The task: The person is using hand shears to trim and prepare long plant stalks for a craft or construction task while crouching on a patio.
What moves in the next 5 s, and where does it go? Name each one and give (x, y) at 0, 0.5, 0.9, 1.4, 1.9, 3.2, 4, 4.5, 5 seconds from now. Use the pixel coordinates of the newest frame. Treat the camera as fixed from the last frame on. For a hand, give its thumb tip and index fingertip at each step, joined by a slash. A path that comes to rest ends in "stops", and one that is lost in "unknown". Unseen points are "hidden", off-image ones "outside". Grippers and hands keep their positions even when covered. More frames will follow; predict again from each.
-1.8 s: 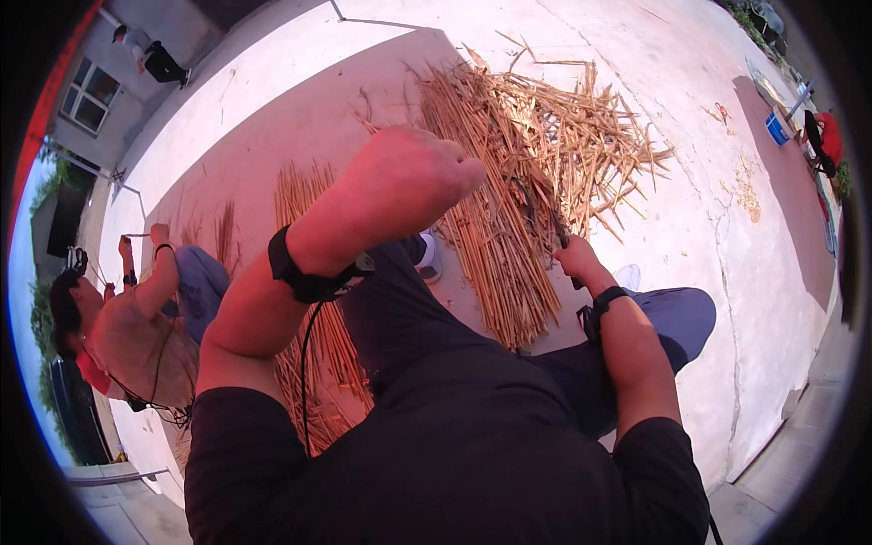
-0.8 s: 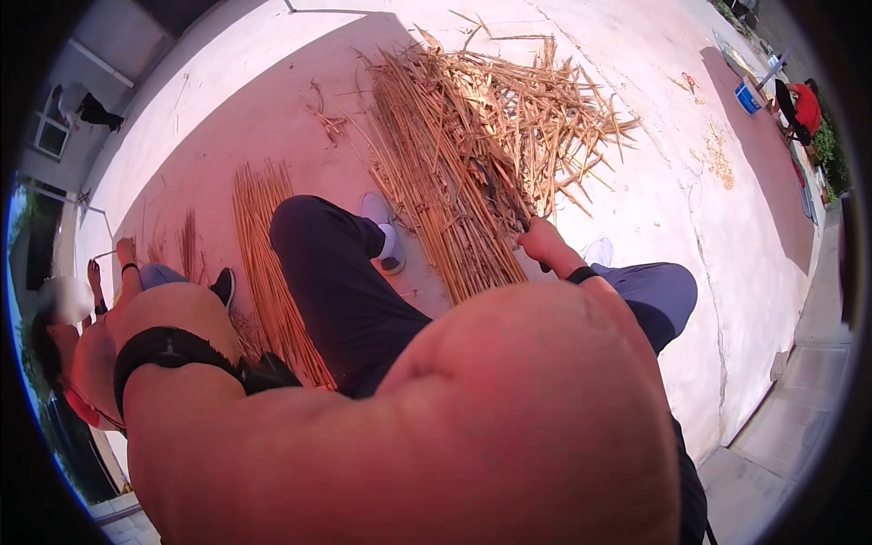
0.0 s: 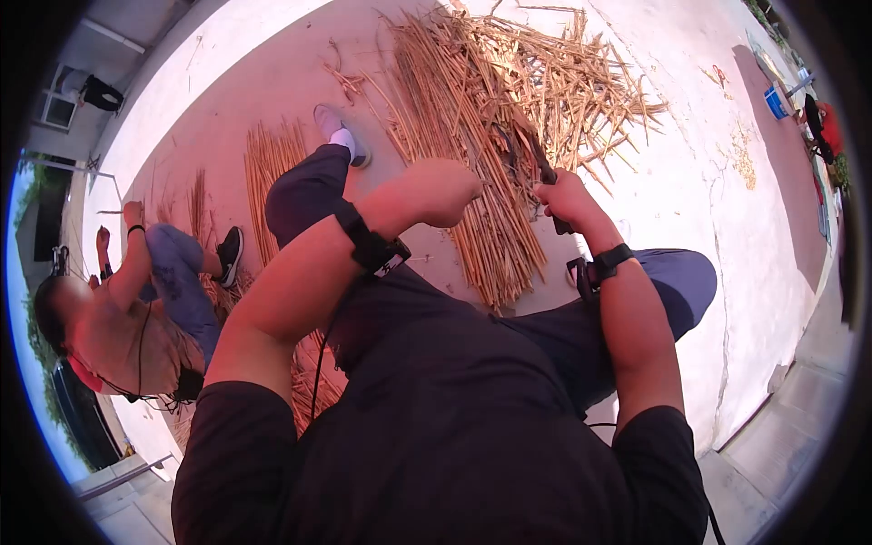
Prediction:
dark metal hand shears: (545, 172) (561, 145) (575, 141) (577, 143) (575, 143) (566, 138) (573, 127) (578, 119) (579, 109)
pair of long dried stalks: hidden hidden hidden hidden hidden hidden (406, 21) (441, 22) (446, 15)
left hand: (449, 200)/(452, 196) (445, 209)/(444, 210) (429, 224)/(432, 226) (445, 197)/(443, 205) (445, 199)/(446, 204) (443, 196)/(442, 201) (418, 17)/(422, 21) (484, 48)/(482, 46) (525, 78)/(522, 73)
right hand: (534, 184)/(541, 186) (550, 157)/(553, 159) (563, 154)/(566, 155) (563, 154)/(566, 152) (563, 155)/(565, 151) (554, 151)/(557, 151) (558, 135)/(558, 138) (554, 118)/(563, 122) (552, 107)/(568, 112)

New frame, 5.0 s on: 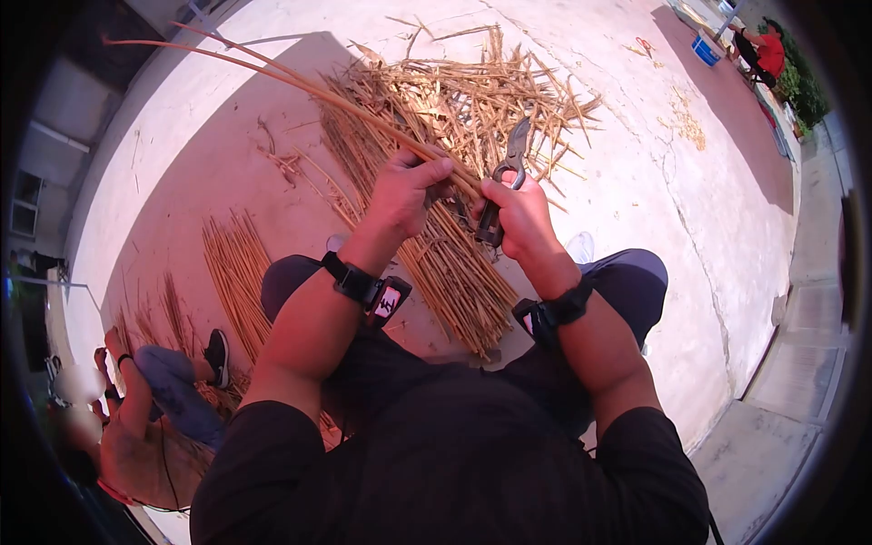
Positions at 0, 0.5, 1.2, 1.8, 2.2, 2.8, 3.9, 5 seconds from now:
dark metal hand shears: (510, 172) (510, 167) (524, 165) (476, 202) (477, 201) (482, 195) stops
pair of long dried stalks: (352, 109) (351, 129) (343, 126) (293, 135) (291, 131) (290, 137) (295, 146) (294, 146)
left hand: (447, 158)/(444, 150) (449, 154)/(445, 150) (407, 131)/(405, 133) (380, 123)/(376, 117) (400, 132)/(398, 126) (404, 134)/(403, 129) (393, 125)/(392, 121) (402, 132)/(400, 126)
right hand: (482, 178)/(499, 178) (483, 178)/(499, 179) (495, 173)/(516, 172) (458, 217)/(464, 211) (459, 211)/(465, 206) (463, 205)/(467, 200) stops

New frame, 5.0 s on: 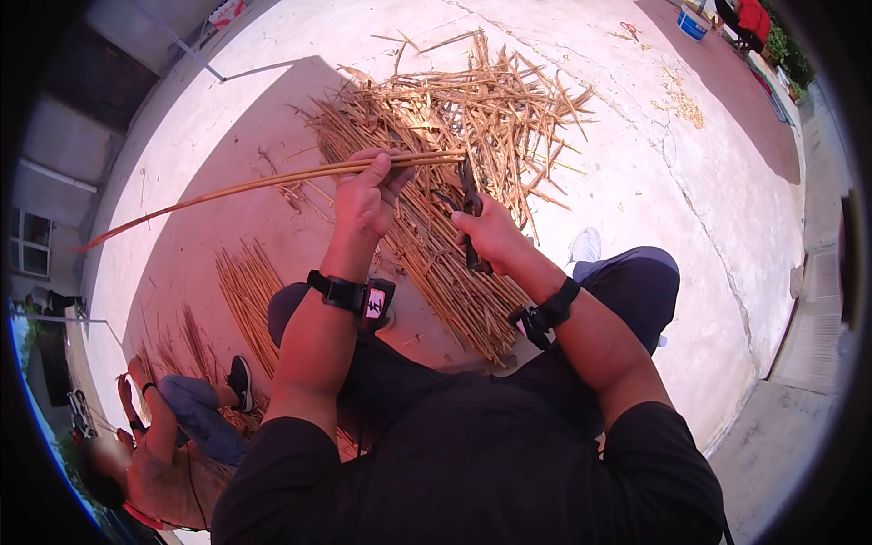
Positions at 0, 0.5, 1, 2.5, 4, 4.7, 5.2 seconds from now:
dark metal hand shears: (471, 203) (470, 204) (469, 204) (473, 202) (474, 201) (472, 195) (491, 225)
pair of long dried stalks: (283, 178) (281, 179) (279, 180) (282, 182) (283, 183) (287, 132) (274, 168)
left hand: (383, 153)/(381, 148) (384, 154)/(379, 147) (387, 155)/(380, 149) (392, 160)/(388, 155) (391, 161)/(385, 154) (437, 200)/(432, 193) (247, 150)/(259, 141)
right hand: (453, 213)/(456, 207) (451, 214)/(460, 208) (451, 213)/(458, 209) (455, 207)/(459, 207) (456, 208)/(458, 209) (466, 216)/(472, 207) (488, 244)/(495, 231)

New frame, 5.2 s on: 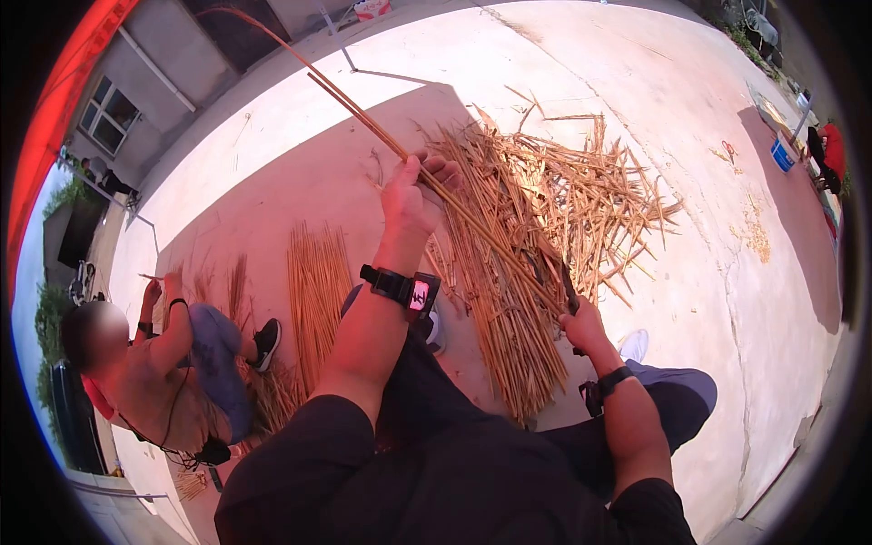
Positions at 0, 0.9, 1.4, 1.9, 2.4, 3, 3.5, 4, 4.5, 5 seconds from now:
dark metal hand shears: (571, 297) (583, 287) (579, 282) (575, 284) (576, 284) (585, 272) (581, 279) (574, 285) (591, 281) (590, 279)
pair of long dried stalks: (425, 177) (490, 229) (491, 229) (498, 229) (496, 233) (500, 234) (443, 167) (426, 185) (448, 209) (442, 212)
left hand: (407, 151)/(421, 149) (483, 233)/(479, 228) (485, 236)/(485, 226) (489, 232)/(497, 222) (483, 232)/(501, 227) (494, 236)/(504, 227) (454, 177)/(456, 168) (350, 161)/(352, 157) (338, 185)/(348, 184) (331, 190)/(342, 191)
right hand: (563, 312)/(571, 304) (568, 281)/(569, 283) (565, 282)/(565, 283) (561, 286)/(564, 284) (563, 286)/(567, 286) (573, 276)/(575, 280) (564, 286)/(568, 286) (560, 286)/(562, 290) (577, 287)/(579, 289) (576, 282)/(578, 284)

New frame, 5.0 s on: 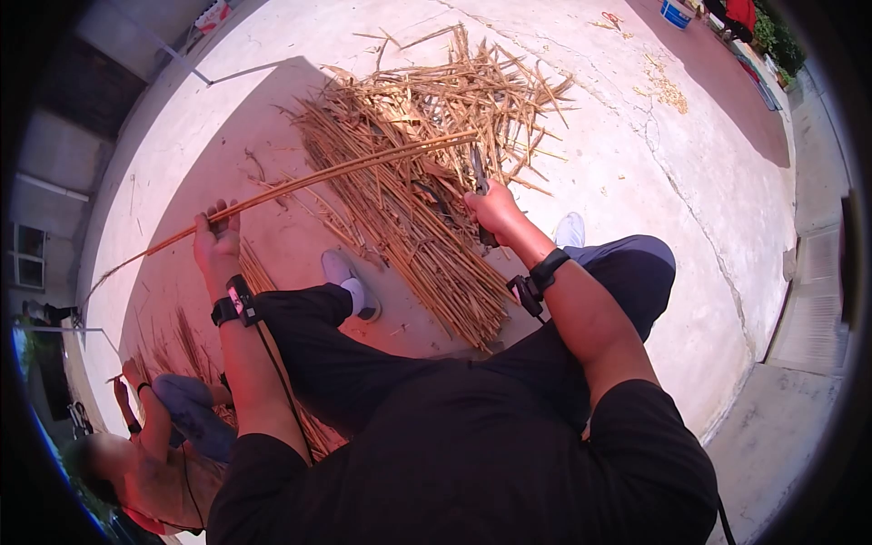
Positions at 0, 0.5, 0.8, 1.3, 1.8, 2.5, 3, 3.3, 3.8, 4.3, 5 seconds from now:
left hand: (196, 214)/(205, 209) (197, 214)/(206, 210) (198, 215)/(206, 211) (198, 216)/(207, 211) (195, 220)/(206, 214) (198, 220)/(210, 214) (202, 217)/(213, 210) (218, 203)/(228, 199) (239, 190)/(246, 191) stops

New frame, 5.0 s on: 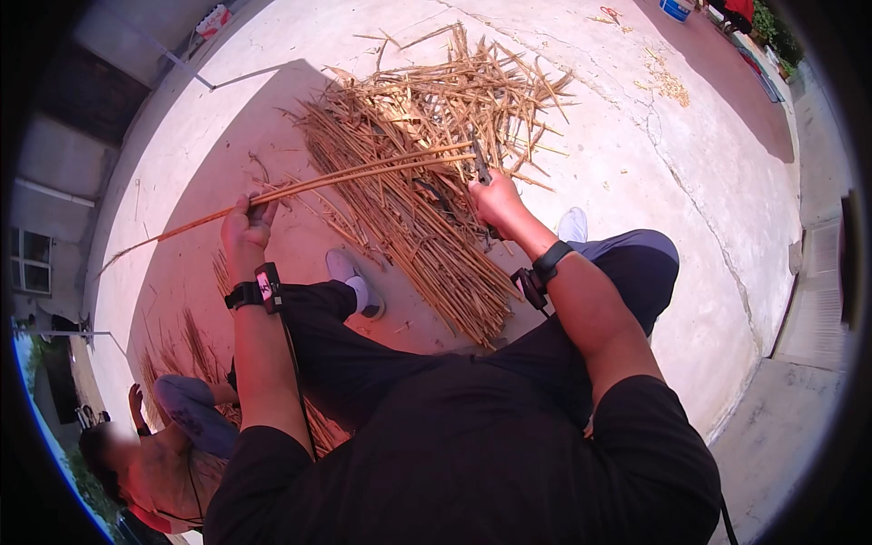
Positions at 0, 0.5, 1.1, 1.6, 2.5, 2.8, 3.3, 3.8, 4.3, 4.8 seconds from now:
dark metal hand shears: (482, 173) (489, 177) (482, 179) (471, 181) (504, 167) (520, 167) (558, 160) stops
pair of long dried stalks: (308, 184) (301, 182) (305, 179) (340, 190) (370, 215) (367, 211) (362, 201) (359, 200) (366, 202) (367, 201)
left hand: (241, 192)/(250, 191) (238, 193)/(244, 192) (291, 195)/(294, 186) (311, 209)/(318, 200) (351, 232)/(362, 221) (362, 221)/(370, 214) (353, 216)/(347, 209) (349, 212)/(348, 207) (353, 214)/(353, 209) (357, 212)/(354, 209)
right hand: (470, 181)/(477, 186) (475, 181)/(481, 184) (467, 185)/(471, 189) (459, 188)/(464, 190) (481, 155)/(480, 157) (497, 149)/(496, 155) (538, 141)/(538, 147) (536, 140)/(535, 145) (550, 138)/(543, 145) (555, 141)/(544, 146)

